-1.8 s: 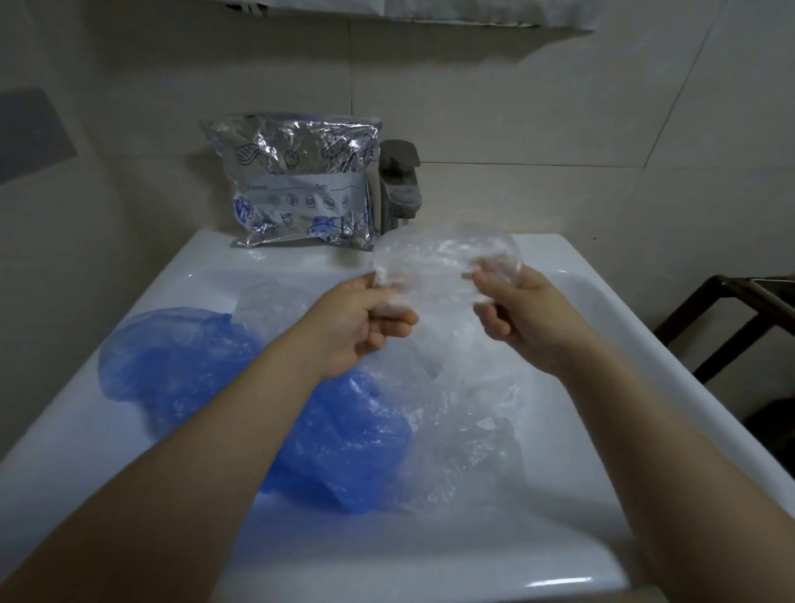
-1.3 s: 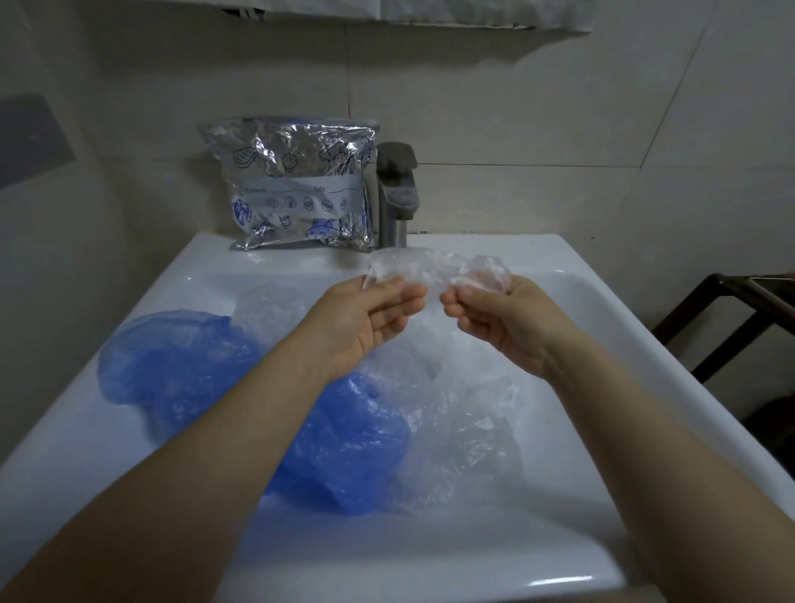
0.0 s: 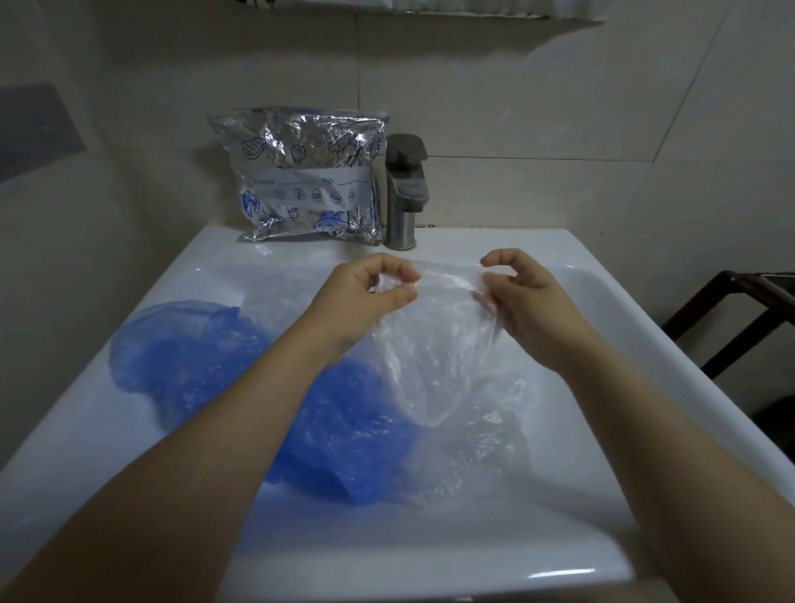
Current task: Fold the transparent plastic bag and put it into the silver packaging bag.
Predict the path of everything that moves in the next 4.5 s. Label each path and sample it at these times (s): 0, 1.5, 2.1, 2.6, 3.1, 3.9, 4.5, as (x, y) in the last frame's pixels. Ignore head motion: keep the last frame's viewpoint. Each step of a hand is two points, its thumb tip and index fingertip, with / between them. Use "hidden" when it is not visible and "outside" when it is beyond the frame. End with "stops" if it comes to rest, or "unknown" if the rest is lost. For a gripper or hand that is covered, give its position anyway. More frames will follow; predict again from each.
transparent plastic bag: (436, 342) (439, 317) (441, 314) (453, 313) (441, 310) (452, 305) (444, 297)
right hand: (487, 276)/(481, 268) (472, 286)/(470, 288) (489, 308)/(473, 315) (496, 275)/(496, 287) (483, 300)/(477, 311) (485, 281)/(485, 292) (486, 292)/(479, 305)

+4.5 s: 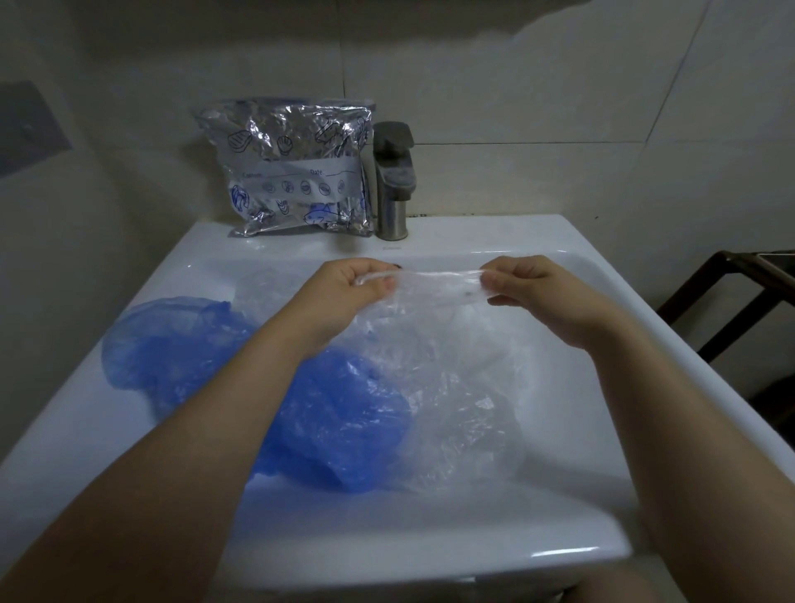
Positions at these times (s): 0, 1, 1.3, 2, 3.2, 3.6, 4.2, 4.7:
transparent plastic bag: (435, 285) (428, 273) (425, 284) (438, 275) (392, 284) (389, 257) (397, 247) (401, 254)
left hand: (395, 281)/(405, 272) (410, 286)/(406, 268) (398, 305)/(410, 276) (391, 276)/(419, 268) (379, 244)/(378, 243) (387, 243)/(364, 216) (412, 265)/(381, 205) (414, 270)/(395, 221)
right hand: (477, 278)/(470, 292) (450, 275)/(471, 280) (456, 287)/(451, 284) (473, 268)/(467, 267) (445, 323)/(412, 318) (429, 281)/(421, 296) (413, 289)/(429, 292) (427, 282)/(421, 284)

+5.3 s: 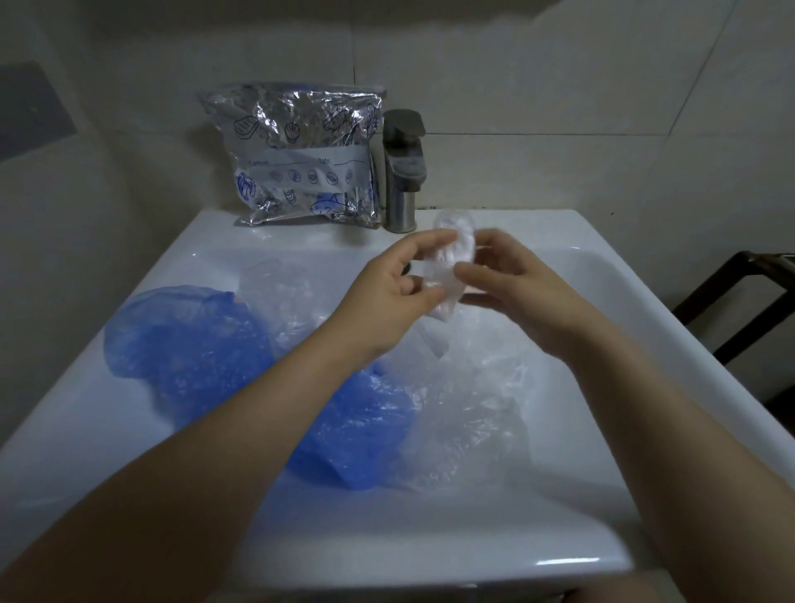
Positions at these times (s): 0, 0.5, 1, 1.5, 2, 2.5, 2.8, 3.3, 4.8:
transparent plastic bag: (448, 264) (465, 304) (467, 320) (432, 287) (421, 289) (423, 292) (437, 281) (421, 296) (430, 293)
left hand: (444, 293)/(458, 235) (447, 321)/(460, 284) (457, 327)/(487, 306) (431, 290)/(441, 262) (420, 280)/(438, 271) (418, 261)/(432, 267) (422, 271)/(429, 268) (422, 268)/(427, 270) (431, 287)/(433, 283)
right hand: (450, 268)/(448, 250) (479, 285)/(474, 275) (501, 291)/(490, 296) (448, 311)/(424, 284) (424, 299)/(422, 299) (430, 292)/(420, 289) (434, 283)/(427, 288) (417, 294)/(423, 295) (447, 284)/(433, 279)

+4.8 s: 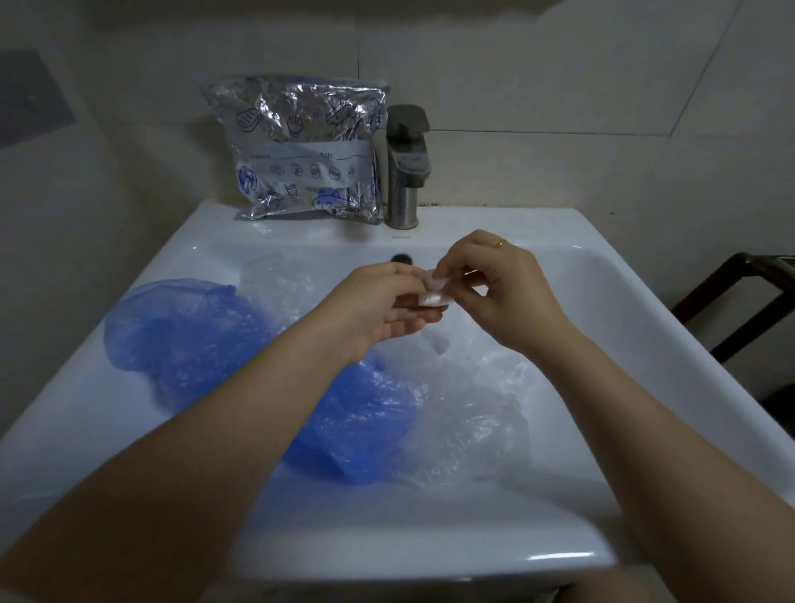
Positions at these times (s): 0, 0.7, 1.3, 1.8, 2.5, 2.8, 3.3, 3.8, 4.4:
transparent plastic bag: (434, 288) (408, 208) (321, 47) hidden hidden hidden hidden hidden hidden
transparent plastic bag: hidden hidden hidden hidden hidden (436, 315) (441, 282) (473, 275) (403, 267)
left hand: (434, 283)/(437, 279) (401, 220)/(411, 217) (295, 94)/(298, 83) (296, 110)/(303, 104) (305, 163)/(311, 120) (354, 169)/(371, 167) (419, 281)/(407, 287) (334, 230)/(319, 201) (386, 271)/(396, 249)
right hand: (450, 280)/(436, 275) (407, 205)/(408, 200) (314, 35)/(326, 49) (318, 107)/(328, 115) (406, 312)/(401, 288) (464, 291)/(468, 294) (444, 252)/(465, 262) (514, 226)/(510, 247) (423, 275)/(419, 244)

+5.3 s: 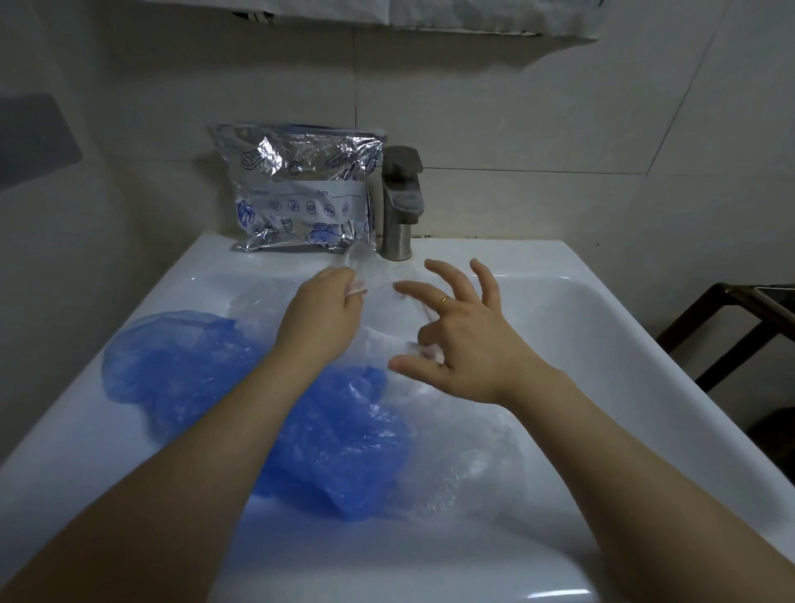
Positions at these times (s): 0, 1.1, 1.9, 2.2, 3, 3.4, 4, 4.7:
transparent plastic bag: (391, 305) (424, 300) (430, 292) (533, 235) (402, 277) (449, 321) (457, 358) (436, 358)
left hand: (351, 286)/(351, 294) (321, 249)/(345, 245) (355, 294)/(369, 259) (370, 269)/(387, 275) (348, 280)/(372, 276) (377, 297)/(392, 312) (360, 279)/(407, 303) (394, 296)/(403, 285)
right hand: (392, 355)/(421, 366) (510, 254)/(489, 272) (526, 248)/(522, 248) (577, 212)/(554, 229) (445, 282)/(457, 281) (461, 316)/(469, 315) (513, 295)/(483, 296) (457, 300)/(451, 296)

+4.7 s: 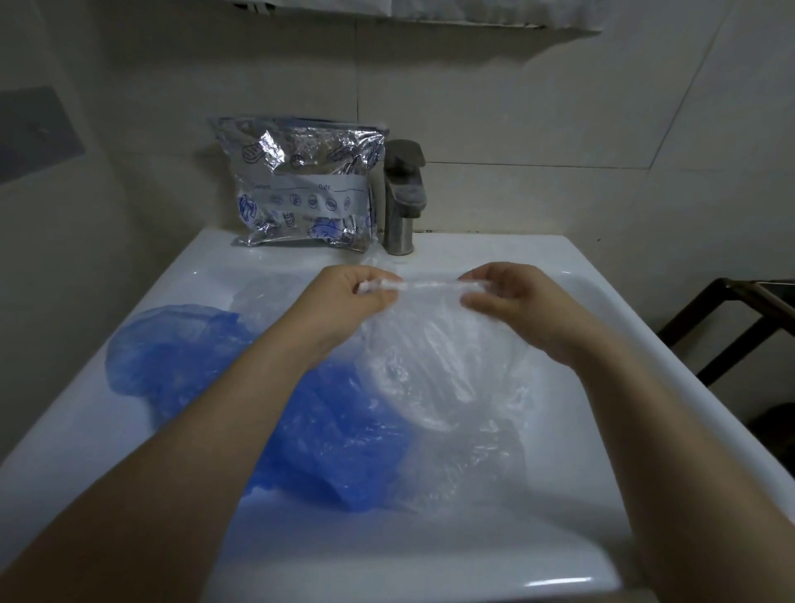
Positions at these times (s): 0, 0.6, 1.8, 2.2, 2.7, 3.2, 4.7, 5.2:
transparent plastic bag: (437, 352) (433, 326) (440, 319) (440, 329) (439, 317) (436, 323) (431, 313) (435, 304)
left hand: (396, 290)/(405, 279) (382, 274)/(407, 256) (391, 283)/(411, 259) (409, 289)/(414, 289) (404, 291)/(408, 289) (384, 298)/(410, 301) (414, 308)/(395, 300) (403, 290)/(403, 288)
right hand: (459, 293)/(453, 290) (481, 275)/(469, 264) (483, 281)/(468, 261) (483, 285)/(466, 292) (462, 294)/(463, 307) (495, 300)/(478, 301) (453, 301)/(458, 308) (470, 292)/(473, 304)

